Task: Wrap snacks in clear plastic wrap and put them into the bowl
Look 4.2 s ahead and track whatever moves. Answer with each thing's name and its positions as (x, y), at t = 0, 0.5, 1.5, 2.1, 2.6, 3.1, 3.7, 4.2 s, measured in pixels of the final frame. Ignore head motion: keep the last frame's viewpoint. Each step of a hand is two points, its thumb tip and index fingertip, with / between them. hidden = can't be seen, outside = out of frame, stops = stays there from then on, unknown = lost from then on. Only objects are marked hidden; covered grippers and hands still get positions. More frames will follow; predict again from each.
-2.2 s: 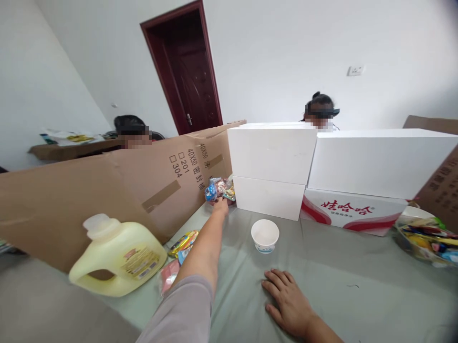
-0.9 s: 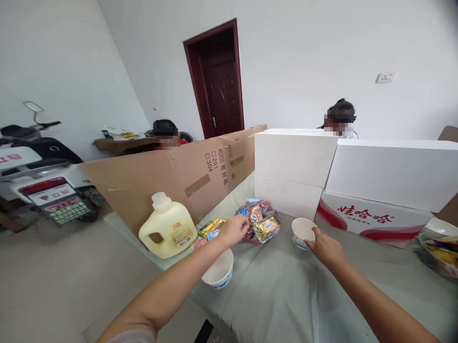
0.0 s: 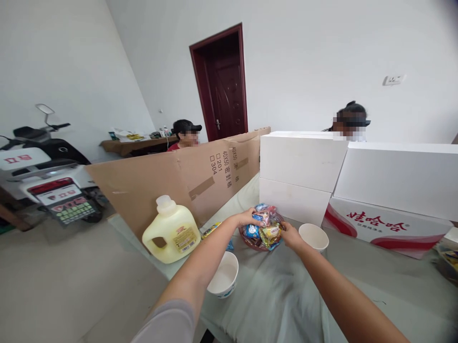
pink translucent plastic bowl: (260, 235) (262, 238) (265, 236) (259, 228) (269, 219) (267, 216) (275, 208) (276, 206)
bunch of assorted wrapped snacks: (261, 227) (263, 229) (262, 225) (240, 229) (243, 231) (242, 233) (234, 229) (234, 229)
left hand: (263, 226)/(259, 212) (266, 218)/(263, 211) (262, 216)/(259, 208) (242, 218)/(237, 212) (249, 224)/(240, 213) (255, 225)/(247, 211) (280, 240)/(285, 229) (284, 222)/(282, 216)

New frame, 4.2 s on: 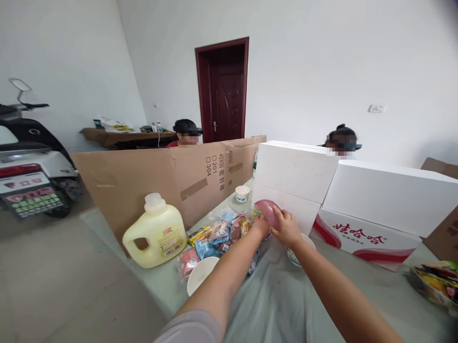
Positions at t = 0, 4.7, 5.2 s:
pink translucent plastic bowl: (268, 213) (312, 261) (312, 261)
bunch of assorted wrapped snacks: (225, 233) (240, 235) (236, 238)
right hand: (272, 227)/(275, 207) (242, 220)/(243, 217) (241, 220)/(242, 215)

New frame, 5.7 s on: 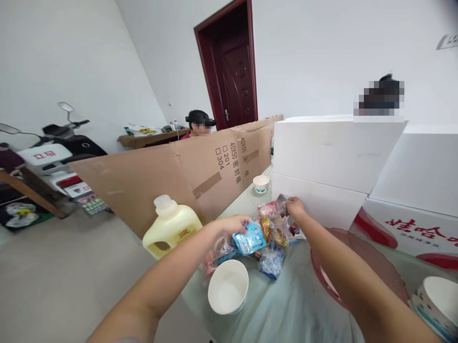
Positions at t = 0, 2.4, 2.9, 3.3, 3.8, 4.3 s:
red wrapped snack packet: (268, 210) (291, 239) outside outside (303, 312) (287, 293)
left hand: (245, 234)/(252, 228) (296, 234)/(293, 229) (324, 329)/(336, 330) outside (310, 317)/(296, 297) (289, 311)/(281, 287)

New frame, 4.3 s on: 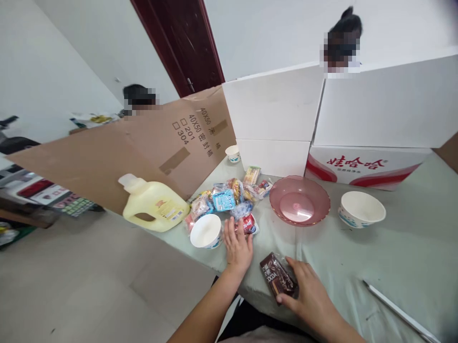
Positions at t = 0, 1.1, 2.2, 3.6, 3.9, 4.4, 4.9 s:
brown cocoa wafer packet: (279, 275) (321, 247) (333, 257) (321, 245) (310, 245) (341, 243) (316, 200)
brown cocoa wafer packet: (276, 279) (319, 252) (332, 263) (321, 254) (308, 251) (343, 250) (322, 192)
clear plastic wrap sheet: (278, 277) (321, 247) (332, 259) (320, 251) (319, 252) (320, 259) (325, 262)
white utility knife: (399, 313) (399, 313) (412, 295) (456, 307) stops
left hand: (250, 235)/(243, 222) (313, 254)/(318, 239) (314, 260)/(319, 240) (307, 307)/(304, 298) (298, 243)/(305, 243) (295, 251)/(303, 251) (295, 251)/(301, 251)
right hand: (283, 293)/(283, 262) (334, 271)/(319, 255) (410, 297)/(396, 288) (354, 267)/(348, 267) (314, 256)/(310, 240) (339, 246)/(330, 232) (319, 196)/(318, 188)

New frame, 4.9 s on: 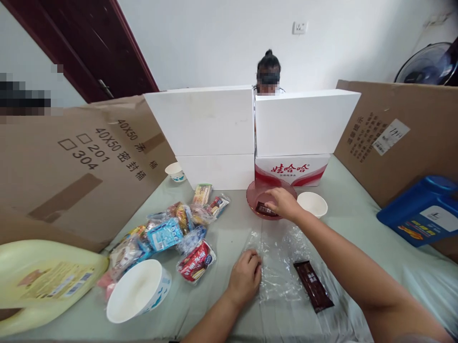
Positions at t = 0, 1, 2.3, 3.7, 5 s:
clear plastic wrap sheet: (283, 266) (279, 264) (280, 275) (275, 266) (276, 265)
left hand: (256, 266)/(262, 264) (261, 271)/(265, 257) (240, 293)/(241, 302) (237, 247)/(241, 245) (234, 251)/(241, 239)
right hand: (268, 204)/(266, 196) (272, 252)/(268, 239) (332, 320)/(321, 317) (311, 256)/(312, 252) (313, 255)/(315, 247)

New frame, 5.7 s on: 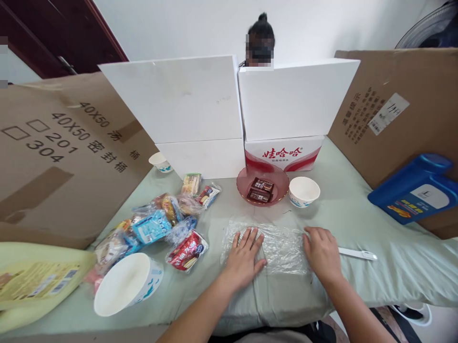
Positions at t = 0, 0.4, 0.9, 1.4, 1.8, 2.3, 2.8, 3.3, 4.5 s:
clear plastic wrap sheet: (272, 249) (262, 252) (270, 253) (271, 253) (273, 243) (273, 245) (278, 244) (284, 262) (275, 241)
left hand: (264, 259)/(265, 236) (246, 264)/(241, 236) (227, 267)/(234, 268) (229, 263)/(235, 265) (234, 232)/(237, 231) (244, 230)/(244, 229) (259, 248)/(259, 230) (280, 286)/(284, 284) (270, 264)/(275, 253)
right hand: (302, 235)/(301, 230) (286, 261)/(286, 236) (309, 279)/(303, 280) (307, 284)/(303, 277) (308, 245)/(307, 249) (303, 240)/(305, 234) (301, 279)/(301, 249) (314, 309)/(309, 318) (263, 219)/(268, 219)

